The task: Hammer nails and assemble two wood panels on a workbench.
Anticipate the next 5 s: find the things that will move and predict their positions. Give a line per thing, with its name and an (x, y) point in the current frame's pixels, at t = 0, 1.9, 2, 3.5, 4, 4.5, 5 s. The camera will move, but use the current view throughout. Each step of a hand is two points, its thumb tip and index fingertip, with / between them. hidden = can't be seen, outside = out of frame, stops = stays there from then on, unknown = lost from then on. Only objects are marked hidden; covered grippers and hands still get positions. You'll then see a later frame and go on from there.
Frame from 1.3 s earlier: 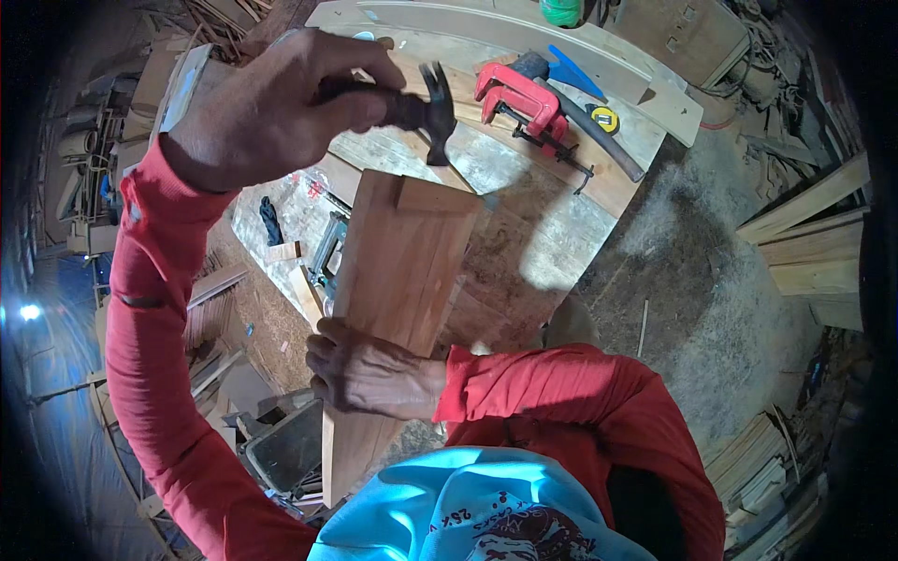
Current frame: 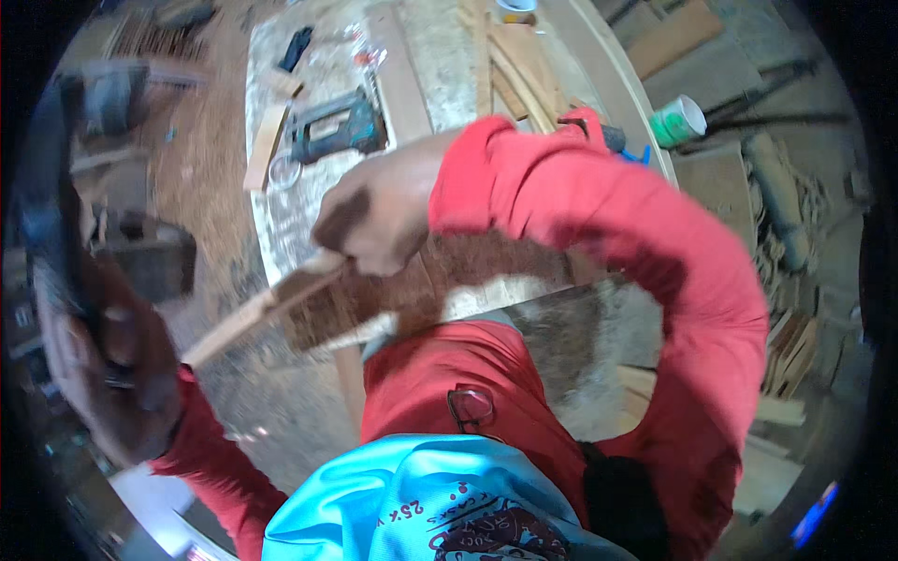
wide wooden panel: (274, 302) (380, 275) (381, 278) (389, 252) (383, 254) (370, 219) (359, 208)
claw hammer with black and red handle: (63, 238) (566, 261) (567, 250) (485, 262) stops
narrow wooden strip: hidden hidden hidden (558, 351) (543, 314) (556, 294) (591, 162)
left hand: (54, 334)/(81, 234) (539, 268)/(537, 267) (555, 266)/(554, 267) (394, 262)/(336, 274) (321, 230)/(266, 230) (293, 231)/(247, 213) (286, 220)/(239, 201)
right hand: (374, 271)/(364, 255) (322, 284)/(312, 238) (322, 287)/(308, 241) (325, 219)/(312, 180) (559, 287)/(549, 277) (581, 288)/(577, 278) (596, 173)/(598, 149)

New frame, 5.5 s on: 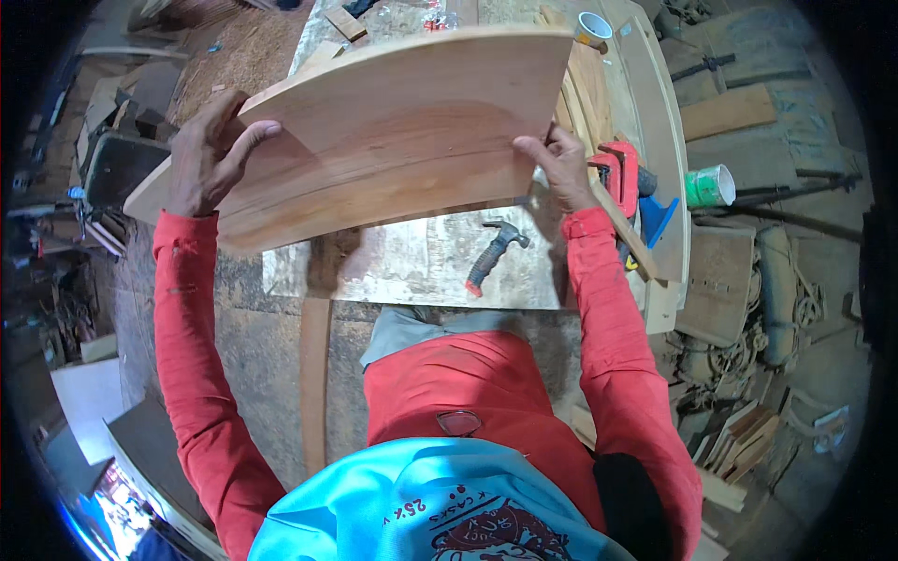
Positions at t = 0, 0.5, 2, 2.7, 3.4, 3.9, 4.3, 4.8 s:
wide wooden panel: (379, 140) (331, 77) (191, 149) (175, 187) (185, 161) (297, 137) (289, 172) (243, 301)
left hand: (272, 125)/(246, 109) (152, 93)/(165, 96) (204, 208)/(215, 176) (196, 217)/(201, 188) (204, 203)/(205, 177) (221, 206)/(218, 178) (195, 194)/(202, 178) (125, 313)/(121, 264)

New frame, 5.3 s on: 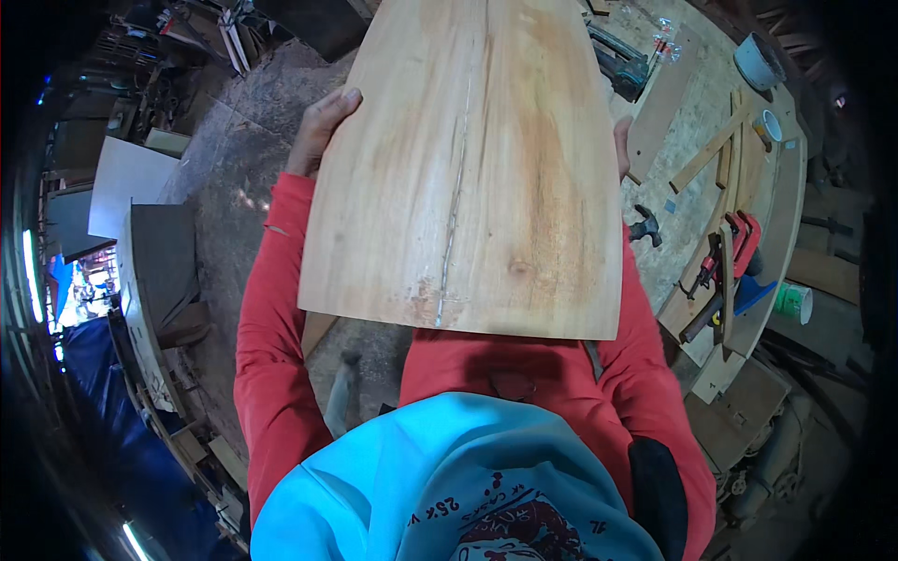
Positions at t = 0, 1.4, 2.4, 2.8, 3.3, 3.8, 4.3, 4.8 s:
wide wooden panel: (470, 168) (518, 96) (520, 143) (509, 148) (517, 145) (442, 113) outside outside
left hand: (354, 89)/(371, 82) outside (505, 20)/(490, 27) (488, 20)/(473, 22) (502, 14)/(482, 14) outside (495, 33)/(451, 7) (518, 157)/(490, 94)
right hand: (605, 102)/(573, 82) (534, 109)/(518, 111) (560, 228)/(538, 191) (554, 223)/(528, 188) (556, 198)/(539, 168) (503, 136)/(498, 106) outside (471, 136)/(517, 59)

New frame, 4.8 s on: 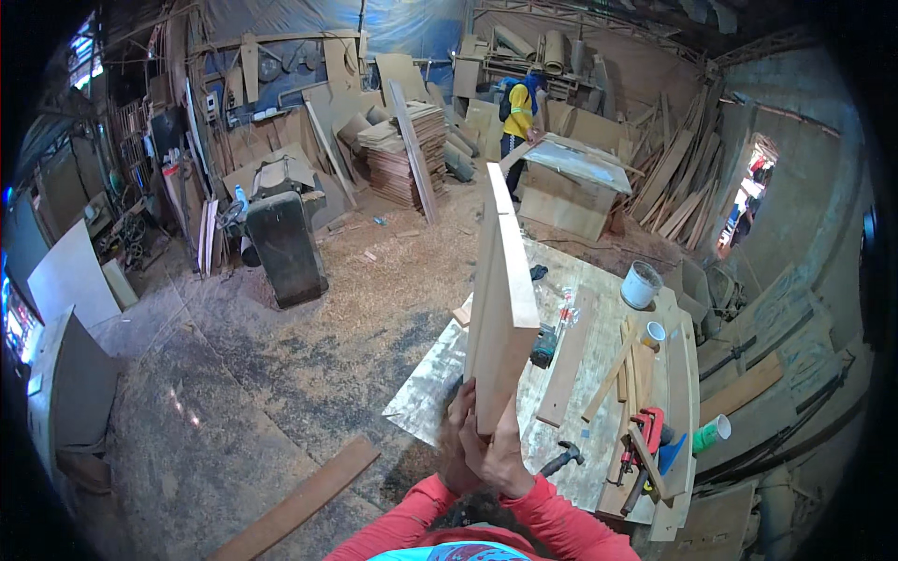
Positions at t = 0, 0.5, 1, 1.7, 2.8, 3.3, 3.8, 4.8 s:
wide wooden panel: (500, 302) (496, 298) (498, 306) (508, 310) (485, 338) (494, 341) (512, 342) (550, 349)
left hand: (491, 420)/(474, 385) (492, 417)/(460, 376) (499, 422)/(469, 382) (478, 441)/(472, 387) (448, 206)/(451, 186) (457, 221)/(460, 199) (487, 307)/(484, 266) (545, 378)/(531, 342)
right hand: (468, 411)/(497, 367) (467, 412)/(489, 364) (467, 404)/(484, 364) (476, 386)/(508, 342) (460, 413)/(500, 337) (477, 405)/(498, 370) (507, 408)/(526, 385) (598, 391)/(631, 356)

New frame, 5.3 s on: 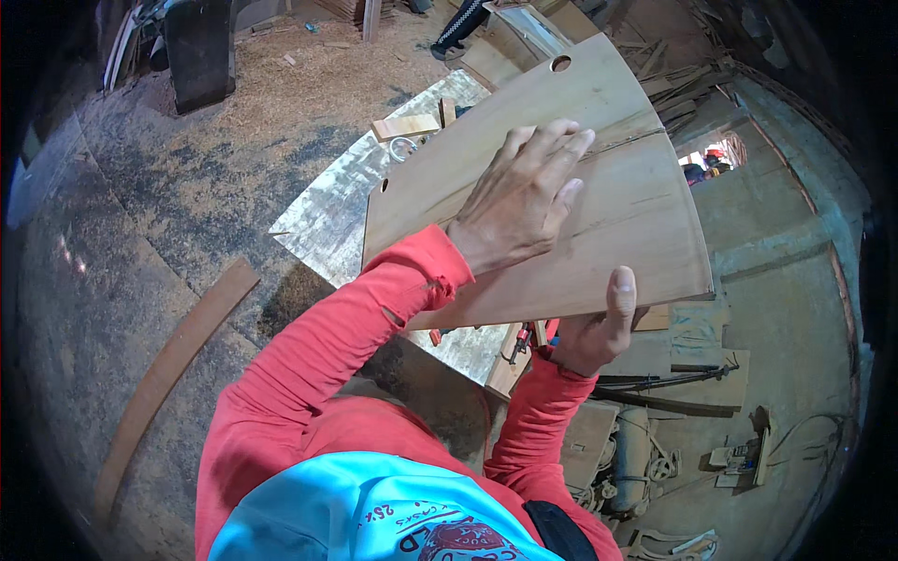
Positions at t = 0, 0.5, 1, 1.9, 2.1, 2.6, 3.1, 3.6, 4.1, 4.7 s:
wide wooden panel: (547, 196) (558, 168) (543, 167) (549, 174) (562, 176) (320, 138) (238, 163) (249, 256) (292, 285) (294, 286)
left hand: (569, 189)/(586, 138) (502, 158)/(534, 102) (465, 137)/(515, 77) (462, 148)/(513, 84) (483, 133)/(509, 79) outside (193, 30)/(189, 41) (86, 239)/(94, 231) (175, 333)/(178, 321) (186, 339)/(191, 338)
right hand: (618, 276)/(643, 246) (518, 264)/(600, 224) (482, 229)/(581, 172) (480, 233)/(544, 173) (470, 221)/(540, 164) (299, 327)/(335, 246) (345, 312)/(327, 307) (370, 305)/(363, 302) (395, 308)/(394, 306) (371, 331)/(367, 315)

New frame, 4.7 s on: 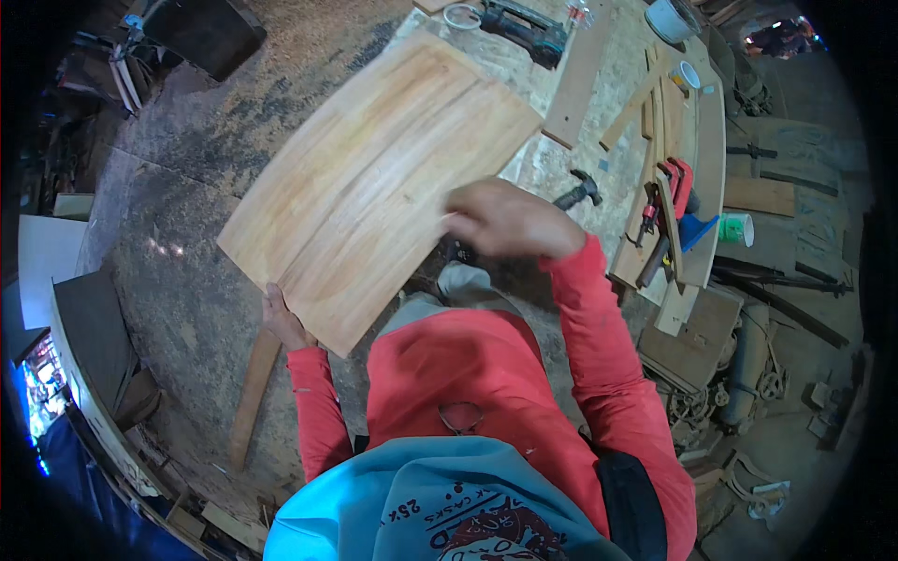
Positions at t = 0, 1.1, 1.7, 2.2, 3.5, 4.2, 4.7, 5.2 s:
wide wooden panel: (376, 189) (387, 199) (388, 205) (384, 206) (385, 200) (406, 163) (413, 146) (420, 145)
left hand: (271, 282)/(277, 277) (304, 280)/(311, 268) (320, 283)/(324, 271) (318, 288)/(322, 272) (326, 289)/(325, 271) (333, 271)/(332, 264) (351, 278)/(347, 258) (355, 277)/(353, 263)
right hand: (457, 232)/(449, 213) (462, 228)/(465, 227) (468, 226)/(469, 225) (468, 224)/(467, 225) (465, 227)/(466, 224) (464, 214)/(460, 207) (454, 249)/(452, 252) (490, 250)/(484, 251)

